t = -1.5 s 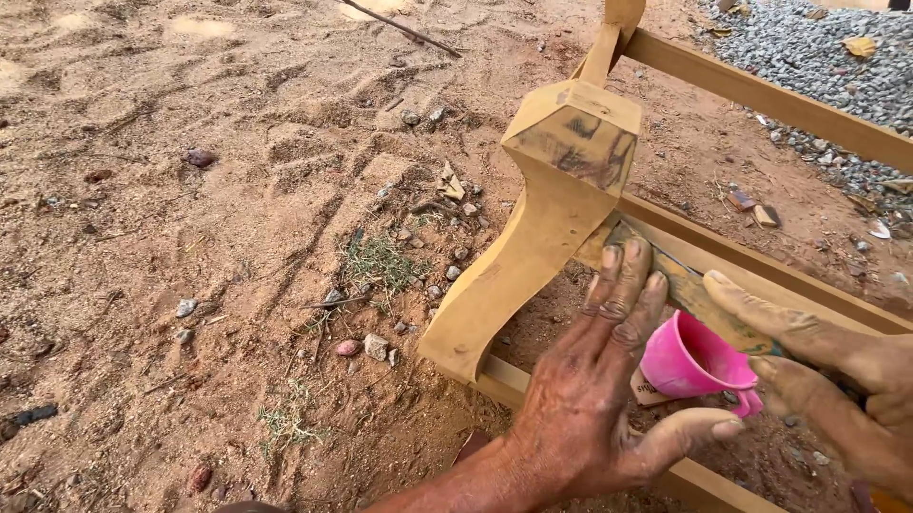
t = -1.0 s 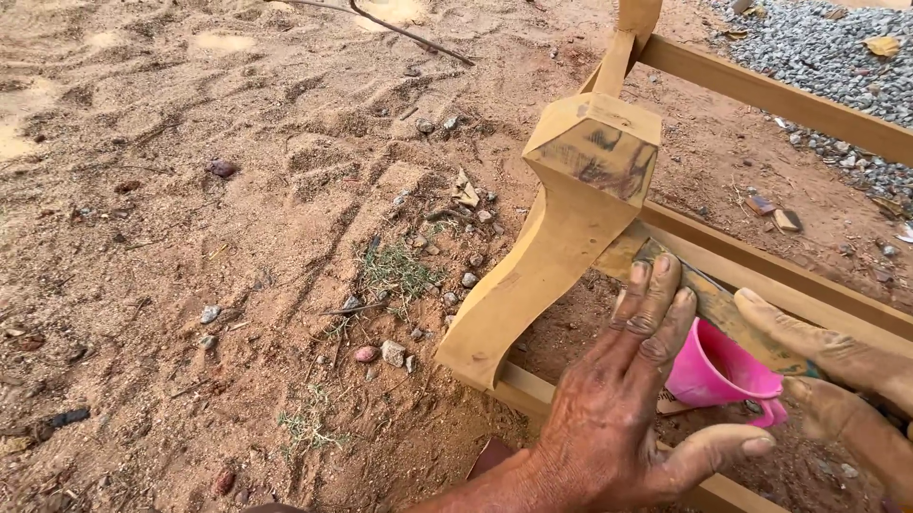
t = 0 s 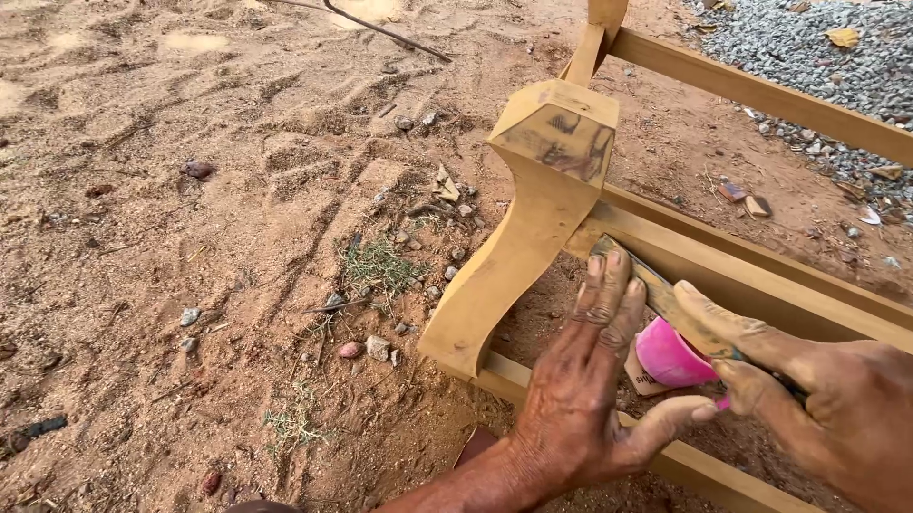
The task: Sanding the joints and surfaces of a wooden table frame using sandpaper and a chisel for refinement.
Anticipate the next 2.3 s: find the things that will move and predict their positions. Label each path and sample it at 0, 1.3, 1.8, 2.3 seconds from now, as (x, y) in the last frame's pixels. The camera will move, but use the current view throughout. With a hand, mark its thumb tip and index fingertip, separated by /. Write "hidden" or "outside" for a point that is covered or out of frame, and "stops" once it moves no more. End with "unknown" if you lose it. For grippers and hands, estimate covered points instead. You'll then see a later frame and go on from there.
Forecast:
flat metal chisel blade: (682, 311) (670, 318) (628, 398) (603, 448)
left hand: (699, 418)/(623, 285) (677, 391)/(617, 280) (656, 335)/(644, 241) (689, 342)/(669, 266)
right hand: (711, 372)/(688, 297) (697, 387)/(686, 304) unknown

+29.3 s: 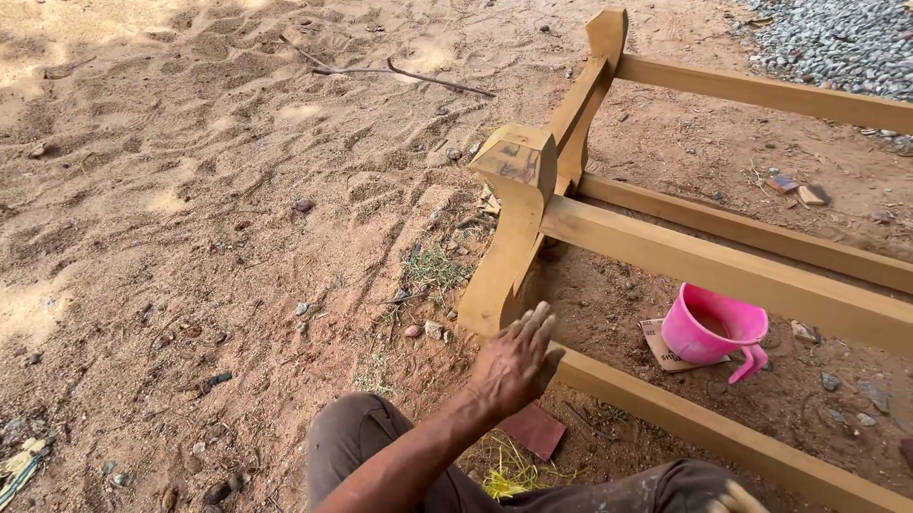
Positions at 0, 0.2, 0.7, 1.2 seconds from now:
reddish-brown sandpaper piece: (532, 429) (534, 428) (515, 423) (557, 369)
left hand: (557, 345)/(542, 305) (548, 331)/(537, 279) (531, 330)/(526, 282) (511, 342)/(505, 325)
right hand: (681, 479)/(693, 462) (550, 444)/(563, 420) (521, 452)/(541, 414) (570, 373)/(577, 359)

